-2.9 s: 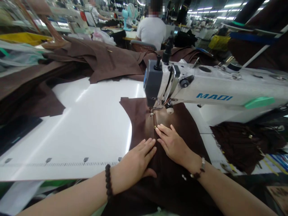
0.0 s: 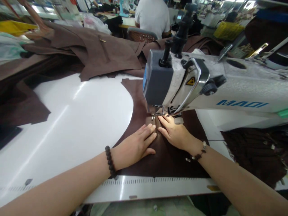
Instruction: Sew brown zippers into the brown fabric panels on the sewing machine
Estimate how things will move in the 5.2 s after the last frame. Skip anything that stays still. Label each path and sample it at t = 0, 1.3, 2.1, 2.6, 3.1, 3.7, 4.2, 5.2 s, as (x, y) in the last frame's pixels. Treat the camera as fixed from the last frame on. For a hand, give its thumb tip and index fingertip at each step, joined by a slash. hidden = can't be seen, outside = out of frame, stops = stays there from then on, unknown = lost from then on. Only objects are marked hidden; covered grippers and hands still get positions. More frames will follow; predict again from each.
brown fabric panel with sewn-in zipper: (158, 138) (158, 128) (156, 122) (156, 121) (156, 120) (170, 138) (171, 140) (171, 141)
left hand: (155, 152)/(158, 135) (156, 146)/(158, 129) (156, 135)/(157, 122) (156, 134)/(157, 123) (156, 135)/(158, 123) (144, 118)/(145, 115) (156, 136)/(152, 124) (156, 139)/(152, 123)
right hand: (160, 128)/(158, 117) (160, 125)/(157, 118) (161, 120)/(158, 122) (161, 120)/(158, 122) (160, 119)/(158, 121) (169, 146)/(167, 136) (161, 131)/(160, 119) (160, 134)/(155, 121)

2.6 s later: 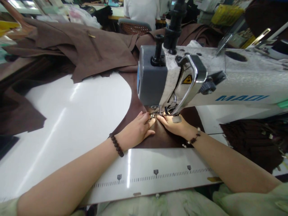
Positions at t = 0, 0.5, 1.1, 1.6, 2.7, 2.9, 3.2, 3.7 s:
brown fabric panel with sewn-in zipper: (155, 119) (155, 118) (170, 135) (171, 137) stops
left hand: (156, 132)/(156, 121) (156, 133)/(157, 121) (142, 117)/(143, 114) (156, 134)/(151, 122) (156, 136)/(152, 121) (156, 136)/(153, 119) (156, 136)/(155, 120) (157, 134)/(155, 120)
right hand: (160, 118)/(158, 119) (159, 117)/(157, 118) (169, 143)/(166, 133) (161, 129)/(159, 117) (159, 132)/(154, 119) stops

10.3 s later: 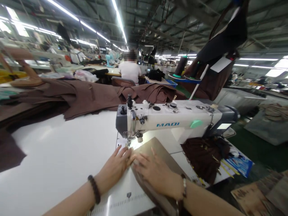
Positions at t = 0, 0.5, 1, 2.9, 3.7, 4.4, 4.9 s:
tan pocket lining piece: (158, 174) (151, 175) (145, 170) (146, 170) (145, 169) (148, 181) (148, 181)
brown zipper with brass pull: hidden hidden hidden (204, 145) (133, 173) (134, 187) (133, 188)
left hand: (129, 163)/(135, 158) (126, 158)/(130, 153) (130, 181)/(135, 177) (133, 212)/(138, 189) (132, 209)/(131, 205) outside outside
right hand: (141, 179)/(132, 168) (135, 170)/(130, 157) (133, 162)/(130, 150) (207, 136)/(203, 134) (135, 170)/(131, 169) (135, 168)/(131, 162) (135, 171)/(129, 161)

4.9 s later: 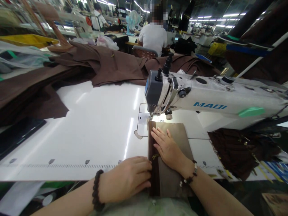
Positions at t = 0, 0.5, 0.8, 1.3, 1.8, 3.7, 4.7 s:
tan pocket lining piece: (171, 156) (171, 155) (171, 149) (171, 147) (171, 148) hidden (173, 149)
brown zipper with brass pull: (155, 157) (155, 157) (156, 150) (156, 149) (156, 149) hidden (155, 149)
brown fabric panel with slit: (32, 98) (32, 98) (32, 98) (32, 98) (32, 98) outside (107, 139)
left hand: (153, 178)/(153, 178) (151, 139)/(153, 131) (151, 136)/(154, 127) (155, 182)/(158, 171) (156, 181)/(161, 177) (49, 84)/(62, 88) (136, 164)/(144, 149)
right hand: (157, 143)/(150, 133) (158, 143)/(151, 133) (158, 137)/(152, 128) (156, 138)/(152, 127) (156, 138)/(152, 128) unknown

